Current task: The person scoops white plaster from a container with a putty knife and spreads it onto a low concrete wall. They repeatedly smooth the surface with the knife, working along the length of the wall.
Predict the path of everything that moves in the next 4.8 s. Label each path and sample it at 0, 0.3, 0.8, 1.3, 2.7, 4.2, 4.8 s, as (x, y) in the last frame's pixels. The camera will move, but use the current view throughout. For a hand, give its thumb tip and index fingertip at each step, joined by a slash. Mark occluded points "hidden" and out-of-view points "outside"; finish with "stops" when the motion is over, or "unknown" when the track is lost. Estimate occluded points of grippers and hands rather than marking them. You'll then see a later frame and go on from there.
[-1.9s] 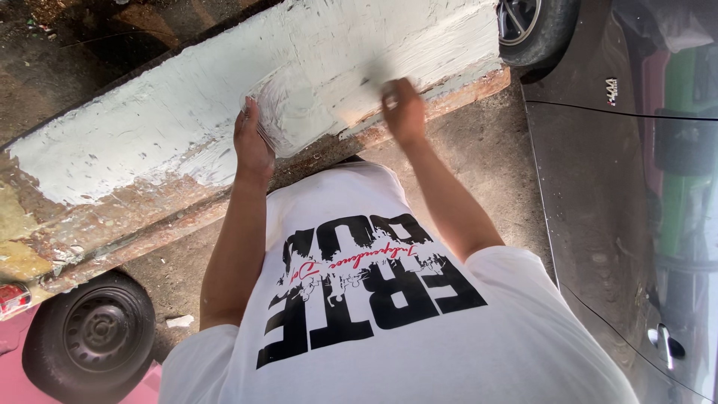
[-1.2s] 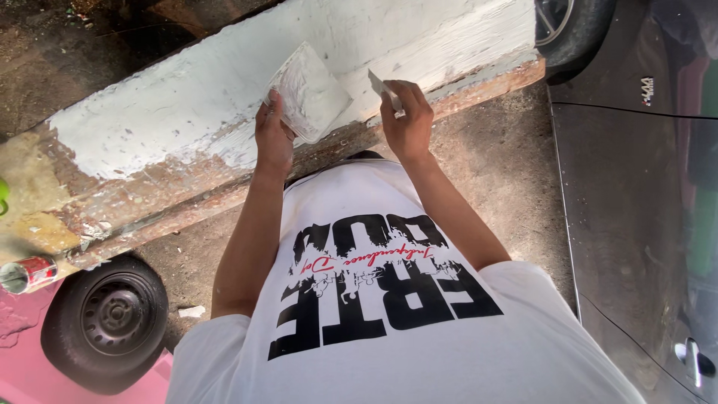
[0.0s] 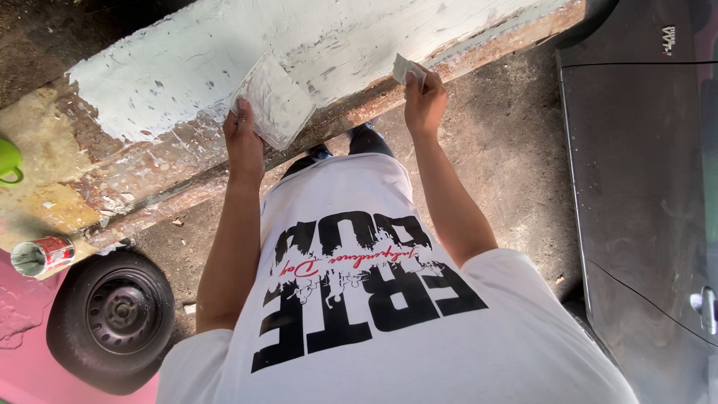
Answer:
clear plastic plaster container: (276, 102) (276, 103) (286, 104) (289, 102) (289, 98) (293, 93) (290, 105)
small putty knife: (407, 72) (408, 82) (397, 103) (394, 96) (387, 91) (375, 81) (363, 89)
left hand: (240, 101)/(256, 97) (241, 100)/(259, 100) (252, 99)/(270, 99) (257, 99)/(271, 103) (254, 92)/(273, 90) (257, 91)/(271, 85) (249, 108)/(263, 97)
right hand: (412, 75)/(410, 73) (409, 82)/(401, 80) (402, 100)/(387, 102) (400, 94)/(386, 97) (404, 99)/(383, 94) (377, 81)/(375, 85) (366, 87)/(365, 86)

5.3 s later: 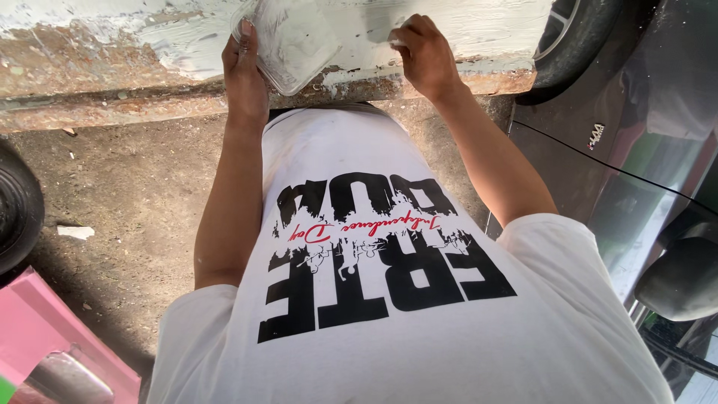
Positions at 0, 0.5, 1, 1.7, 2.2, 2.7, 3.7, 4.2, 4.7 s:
clear plastic plaster container: (293, 44) (295, 42) (296, 41) (294, 42) (296, 41) (295, 43) (314, 58) (324, 62) (293, 54)
small putty knife: (396, 42) (383, 60) (405, 49) (401, 60) (425, 52) (431, 51) (375, 62) (377, 60) (403, 56)
left hand: (244, 27)/(261, 18) (249, 25)/(263, 17) (246, 25)/(258, 15) (248, 23)/(269, 14) (248, 24)/(260, 12) (247, 24)/(266, 14) (279, 36)/(299, 49) (293, 40)/(299, 66) (253, 36)/(277, 39)
right hand: (388, 46)/(386, 45) (389, 52)/(388, 52) (400, 47)/(399, 46) (408, 53)/(407, 51) (422, 47)/(420, 49) (443, 37)/(435, 42) (374, 65)/(372, 54) (376, 63)/(375, 56) (412, 56)/(409, 52)

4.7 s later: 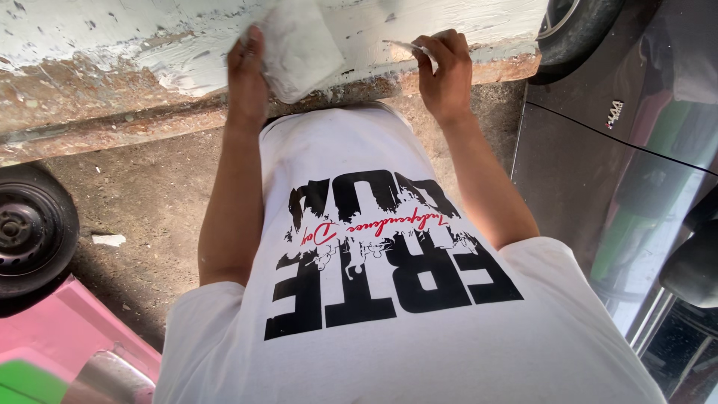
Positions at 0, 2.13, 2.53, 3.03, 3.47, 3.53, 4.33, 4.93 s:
clear plastic plaster container: (297, 48) (334, 45) (300, 37) (324, 47) (336, 56) (337, 54) (294, 60) (301, 63)
small putty knife: (409, 48) (474, 7) (431, 8) outside (390, 42) (374, 51) (387, 35) (398, 21)
left hand: (257, 31)/(281, 34) (298, 14)/(313, 29) (250, 19)/(268, 6) (278, 35)/(289, 27) (298, 39)/(322, 36) (303, 40)/(326, 38) (250, 54)/(268, 53) (257, 58)/(274, 68)
right hand: (419, 48)/(416, 43) (473, 5)/(472, 4) (437, 14)/(434, 9) (419, 6)/outside (384, 45)/(381, 37) (373, 56)/(370, 46) (386, 41)/(390, 31) (393, 28)/(397, 20)

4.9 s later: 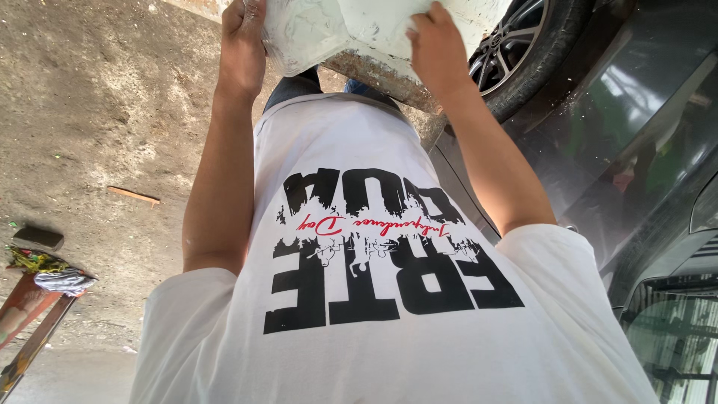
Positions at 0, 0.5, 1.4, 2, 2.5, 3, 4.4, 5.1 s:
clear plastic plaster container: (304, 26) (299, 25) (318, 30) (316, 28) (323, 28) (339, 34) (325, 24) (329, 22)
small putty knife: (411, 27) (431, 25) (402, 34) (420, 37) (404, 55) (412, 31) (441, 46) (419, 62)
left hand: outside/(271, 17) outside/(261, 1) (269, 0)/(279, 12) outside/(285, 9) outside/(290, 13) (305, 4)/(324, 15) outside/(304, 14) outside/(311, 10)
right hand: (405, 31)/(410, 25) (417, 33)/(420, 28) (405, 41)/(412, 29) (411, 46)/(415, 37) (401, 70)/(395, 61) (408, 35)/(408, 22) (445, 49)/(432, 37) (431, 69)/(418, 59)

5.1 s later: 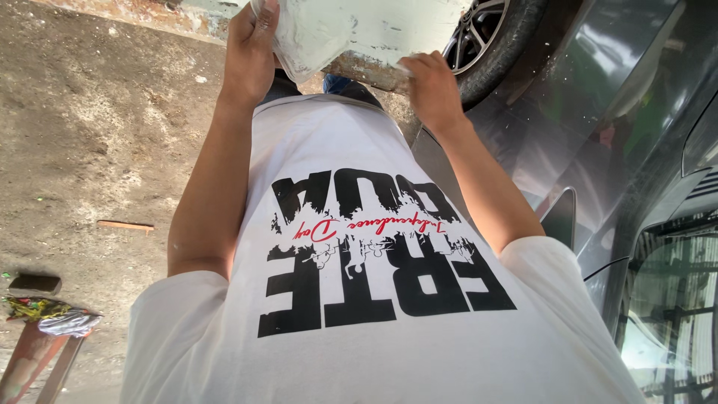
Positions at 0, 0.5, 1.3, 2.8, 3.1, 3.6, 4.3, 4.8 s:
small putty knife: (403, 64) (414, 62) (413, 67) (399, 80) (394, 59) (388, 63) (390, 53) (379, 54)
right hand: (415, 71)/(401, 61) (420, 64)/(407, 56) (411, 71)/(404, 68) (402, 76)/(393, 70) (407, 63)/(394, 49) (396, 72)/(384, 57) (397, 66)/(383, 49) (394, 63)/(380, 53)

